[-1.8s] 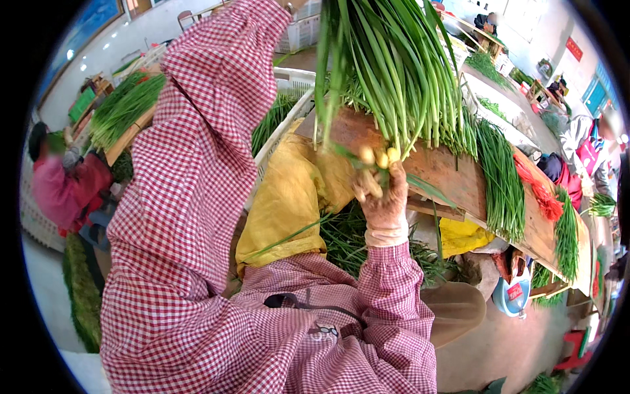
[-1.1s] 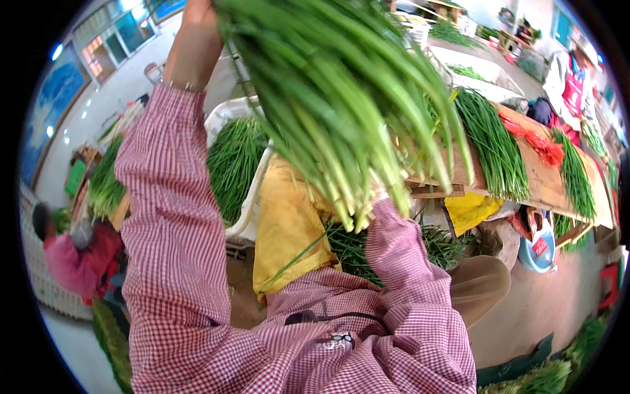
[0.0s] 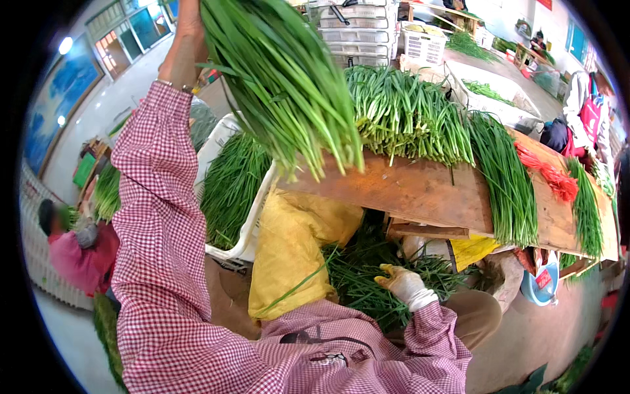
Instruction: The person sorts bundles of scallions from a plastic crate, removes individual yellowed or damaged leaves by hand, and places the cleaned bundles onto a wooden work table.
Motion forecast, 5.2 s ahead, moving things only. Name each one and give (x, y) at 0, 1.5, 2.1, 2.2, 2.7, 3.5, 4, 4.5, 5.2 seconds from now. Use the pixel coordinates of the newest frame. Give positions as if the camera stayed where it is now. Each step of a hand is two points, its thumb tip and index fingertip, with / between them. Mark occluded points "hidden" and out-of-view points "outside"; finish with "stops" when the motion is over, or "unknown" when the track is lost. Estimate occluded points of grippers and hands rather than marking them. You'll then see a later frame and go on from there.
bunch of green scallions: (283, 77) (382, 107) stops
left hand: outside (343, 40)/(335, 42) (406, 132)/(418, 106) (411, 134)/(422, 107) (425, 90)/(432, 87) (420, 102)/(425, 108) (415, 100)/(419, 108) (418, 101)/(423, 110) (420, 97)/(429, 97)
right hand: (376, 280)/(383, 267) (356, 294)/(366, 284) (365, 294)/(374, 285) (365, 293)/(374, 283) (429, 133)/(437, 110) (419, 136)/(417, 134) (417, 142)/(420, 130) (411, 129)/(420, 126) (413, 127)/(408, 113)

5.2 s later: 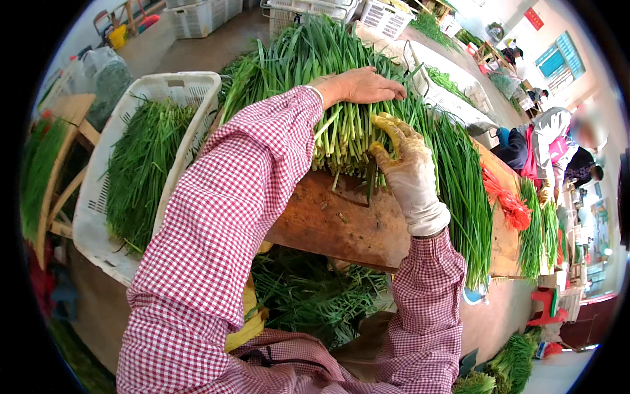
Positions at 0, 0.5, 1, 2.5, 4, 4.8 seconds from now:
left hand: (395, 93)/(404, 93) (392, 96)/(405, 98) (387, 54)/(397, 40) (118, 232)/(111, 218) (195, 156)/(178, 138) (208, 167)/(191, 142)
right hand: (384, 141)/(383, 121) (388, 139)/(385, 125) (328, 255)/(324, 231) (280, 278)/(273, 274) (314, 226)/(320, 227) (314, 227)/(321, 227)

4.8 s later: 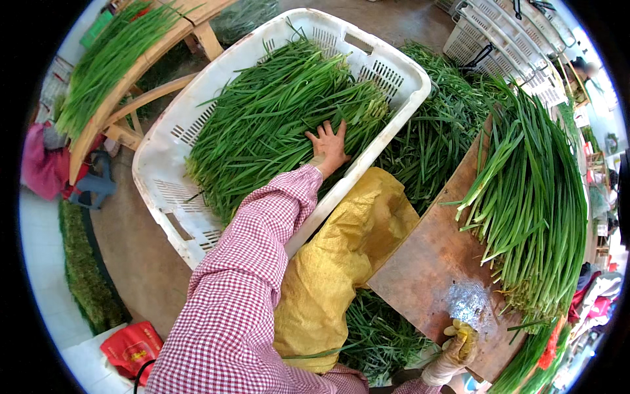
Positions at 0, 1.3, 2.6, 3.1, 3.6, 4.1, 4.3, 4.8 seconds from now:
bunch of green scallions: (330, 138) (322, 123) (330, 131) (329, 131) (330, 129) (326, 125) (328, 126) (319, 129)
left hand: (346, 159)/(341, 121) (301, 163)/(276, 124) (319, 156)/(288, 114) (310, 164)/(291, 126) (320, 160)/(296, 127) (365, 171)/(342, 124) (356, 163)/(293, 99) (336, 167)/(281, 93)
right hand: (460, 333)/(456, 326) (426, 79)/(418, 82) (409, 75)/(371, 76) (399, 71)/(366, 71) (393, 70)/(360, 69) (379, 70)/(346, 70) (377, 74)/(353, 71) (365, 70)/(329, 76)

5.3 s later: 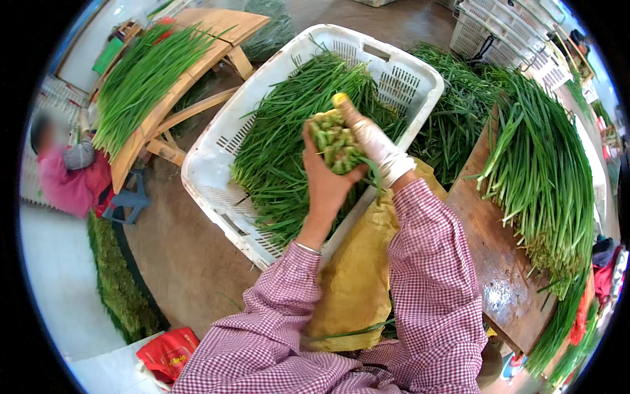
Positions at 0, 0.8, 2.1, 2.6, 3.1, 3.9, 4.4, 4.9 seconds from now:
bunch of green scallions: (337, 146) (351, 252) (373, 289) (372, 317) (343, 318) hidden (581, 302) hidden
left hand: (364, 169)/(310, 128) (479, 342)/(513, 345) (364, 384)/(383, 381) (344, 318)/(353, 284) (322, 304)/(340, 278) unknown
right hand: (337, 104)/(324, 122) (502, 318)/(497, 285) (403, 338)/(432, 309) (379, 333)/(416, 289) (330, 345)/(355, 272) unknown

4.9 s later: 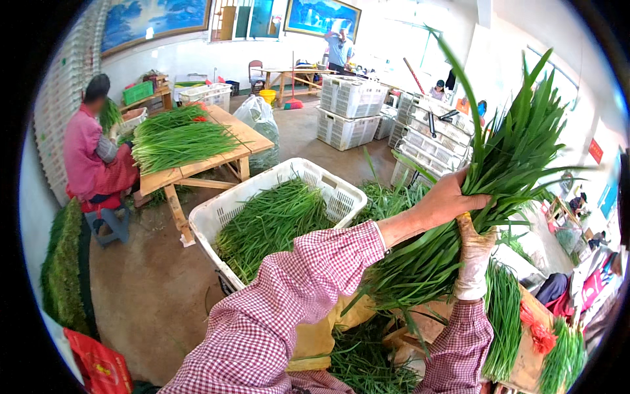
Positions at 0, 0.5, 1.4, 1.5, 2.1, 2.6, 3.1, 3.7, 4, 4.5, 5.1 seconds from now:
bunch of green scallions: (468, 207) (453, 215) (415, 245) (395, 227) (412, 192) (426, 274) (371, 228) (380, 211) (427, 239) (397, 172) (414, 192)
handful of loose scallion leaves: hidden hidden hidden hidden hidden hidden (395, 368) (418, 388) outside outside hidden
left hand: (484, 204)/(485, 183) (463, 206)/(450, 175) (504, 106)/(497, 120) (490, 92)/(484, 105) (443, 15)/(442, 29) (509, 87)/(521, 99) (351, 64)/(368, 75) (336, 81)/(345, 86) (382, 126)/(385, 128) (375, 61)/(373, 62) (427, 44)/(426, 53)
right hand: (467, 217)/(476, 201) (446, 219)/(458, 203) (425, 294)/(447, 250) (384, 322)/(412, 274) (361, 374)/(367, 367) (532, 254)/(507, 218) (424, 326)/(391, 330) (423, 382)/(407, 380) outside outside (412, 273)/(439, 244)

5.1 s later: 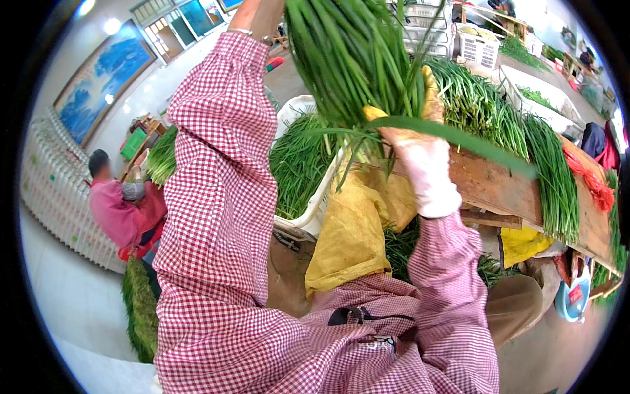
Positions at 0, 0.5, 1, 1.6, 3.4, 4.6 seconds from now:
bunch of green scallions: (354, 54) (366, 66) (397, 68) (397, 70) (332, 74) (337, 110)
left hand: outside outside outside outside outside (254, 6)/outside
right hand: (389, 121)/(414, 91) (428, 234)/(427, 233) (440, 146)/(434, 140) (433, 142)/(423, 125) (419, 267)/(423, 261) (445, 256)/(424, 256)

